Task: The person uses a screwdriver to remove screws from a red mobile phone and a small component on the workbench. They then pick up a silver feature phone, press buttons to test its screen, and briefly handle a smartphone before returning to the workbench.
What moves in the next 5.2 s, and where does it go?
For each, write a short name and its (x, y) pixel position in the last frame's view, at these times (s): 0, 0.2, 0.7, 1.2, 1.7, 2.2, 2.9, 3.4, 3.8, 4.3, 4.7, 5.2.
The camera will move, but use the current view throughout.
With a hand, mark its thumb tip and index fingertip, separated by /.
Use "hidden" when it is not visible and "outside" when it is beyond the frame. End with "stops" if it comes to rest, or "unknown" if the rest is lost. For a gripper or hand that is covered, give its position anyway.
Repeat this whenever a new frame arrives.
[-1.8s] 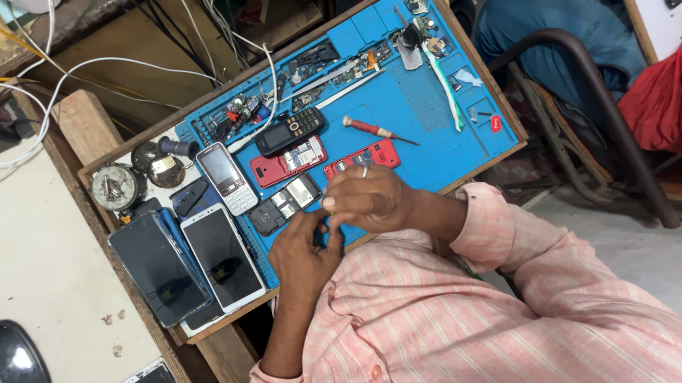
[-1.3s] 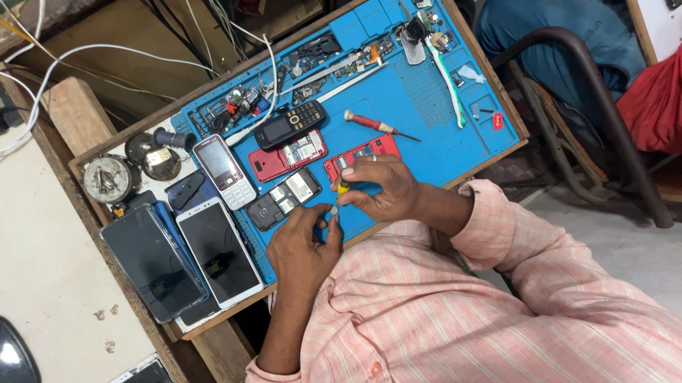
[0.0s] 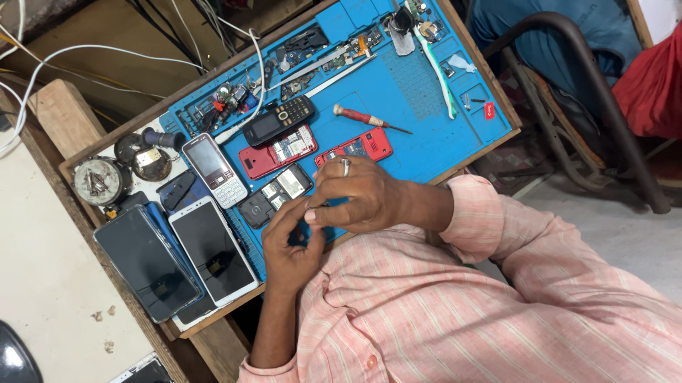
yellow and black screwdriver: hidden hidden hidden hidden (336, 159) (352, 122) (335, 179) (323, 188) (374, 119) (377, 113) (375, 126) (370, 149)
small round metal component: hidden hidden hidden hidden (326, 201) (349, 155) (328, 202) (325, 207) (331, 190) (338, 168) (331, 173) (321, 180)
left hand: (320, 220)/(310, 198) (326, 216)/(311, 194) (313, 209)/(300, 187) (314, 212)/(300, 191) (320, 214)/(307, 188) (335, 213)/(323, 199) (340, 223)/(310, 197) (339, 222)/(313, 212) (342, 225)/(319, 212) (374, 262)/(322, 176) (370, 262)/(316, 175) (352, 254)/(319, 179)
right hand: (315, 223)/(307, 218) (311, 229)/(310, 212) (320, 219)/(313, 217) (312, 225)/(308, 208) (336, 173)/(345, 125) (363, 112)/(359, 83) (337, 189)/(345, 154) (324, 202)/(326, 177) (379, 112)/(392, 72) (378, 114)/(401, 70) (371, 136)/(411, 89) (362, 163)/(409, 124)

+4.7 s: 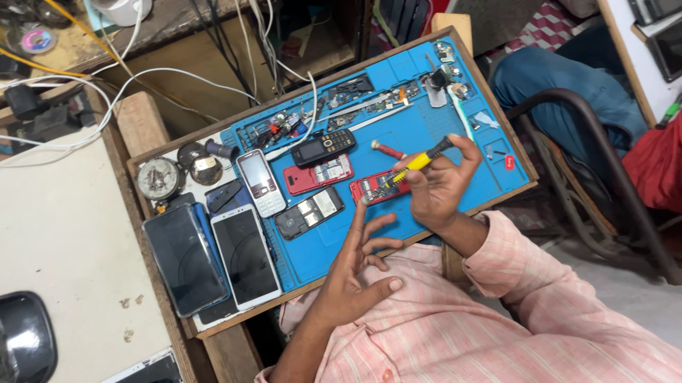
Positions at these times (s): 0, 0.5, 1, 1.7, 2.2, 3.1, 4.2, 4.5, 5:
yellow and black screwdriver: (417, 164) (411, 182) (397, 193) (433, 159) (399, 195) (398, 192) (389, 189) (385, 186) (380, 197)
small round metal component: (372, 200) (364, 204) (361, 217) (358, 224) (355, 228) (355, 228) hidden hidden hidden
left hand: (401, 283)/(359, 200) (385, 274)/(360, 204) (374, 247)/(346, 206) (361, 235)/(358, 225) (362, 233)/(357, 221) (350, 232)/(349, 221) (356, 233)/(353, 223) (357, 233)/(357, 222) (356, 231)/(349, 227)
right hand: (412, 172)/(451, 136) (402, 194)/(448, 164) (393, 202)/(428, 169) (426, 166)/(468, 137) (391, 209)/(419, 175) (389, 205)/(418, 170) (382, 201)/(404, 169) (379, 200)/(396, 165) (370, 206)/(375, 179)

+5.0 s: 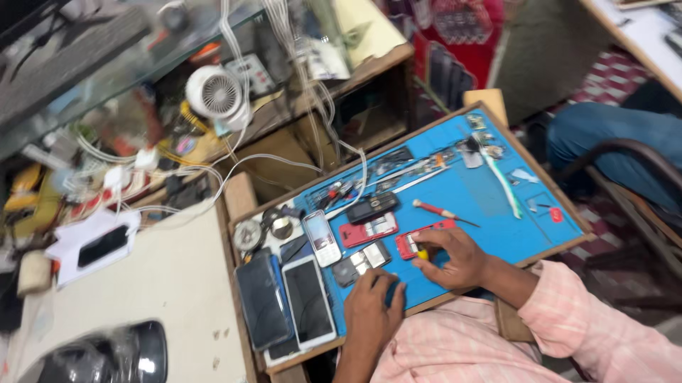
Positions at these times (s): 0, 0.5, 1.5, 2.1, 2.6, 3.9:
yellow and black screwdriver: (423, 254) (417, 261) hidden (410, 262) (420, 259) (420, 259)
silver feature phone: (322, 238) (329, 234) (302, 233) (345, 271) stops
black feature phone: (372, 207) (372, 207) (372, 207) (372, 207) (375, 217) (518, 159)
white charging cable: (364, 176) (364, 176) (352, 173) (364, 198) stops
left hand: (402, 285)/(395, 281) (351, 237)/(310, 217) (316, 228)/(273, 211) (362, 269)/(339, 252) (358, 270)/(328, 253) (360, 268)/(335, 251)
right hand: (414, 263)/(416, 237) (412, 273)/(397, 241) (421, 269)/(397, 259) (412, 278)/(408, 256) (396, 216)/(382, 205) (529, 171)/(531, 150)

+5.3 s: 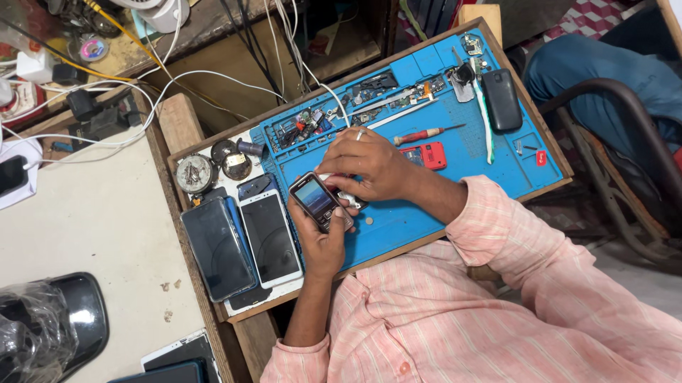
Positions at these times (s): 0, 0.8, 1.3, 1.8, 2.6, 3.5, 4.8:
silver feature phone: (321, 203) (324, 203) (322, 202) (325, 200) (330, 194) stops
white charging cable: (340, 104) (347, 105) (358, 86) hidden hidden hidden hidden
left hand: (338, 207)/(308, 181) (341, 209)/(307, 176) (341, 207)/(304, 176) (323, 215)/(301, 174) (331, 204)/(313, 171) (354, 218)/(321, 172) (354, 218)/(322, 173)
right hand: (329, 185)/(321, 172) (331, 183)/(331, 175) (349, 147)/(348, 137) (354, 121)/(350, 95) (352, 210)/(338, 175) (353, 200)/(341, 179) (354, 200)/(341, 177)

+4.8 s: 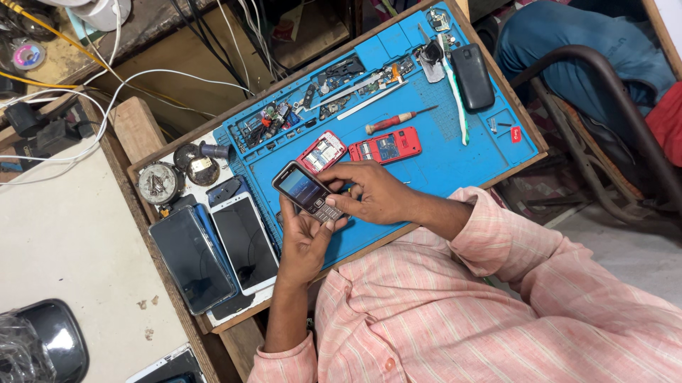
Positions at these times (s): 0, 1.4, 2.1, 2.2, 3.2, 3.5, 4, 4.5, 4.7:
left hand: (333, 218)/(294, 174) (332, 216)/(299, 175) (331, 211)/(299, 173) (331, 211)/(301, 174) (312, 203)/(300, 173) (312, 202)/(302, 173) (313, 205)/(300, 173) stops
right hand: (330, 200)/(314, 177) (332, 202)/(318, 178) (333, 202)/(328, 185) (333, 202)/(328, 186) (335, 191)/(315, 153) (335, 195)/(312, 156) stops

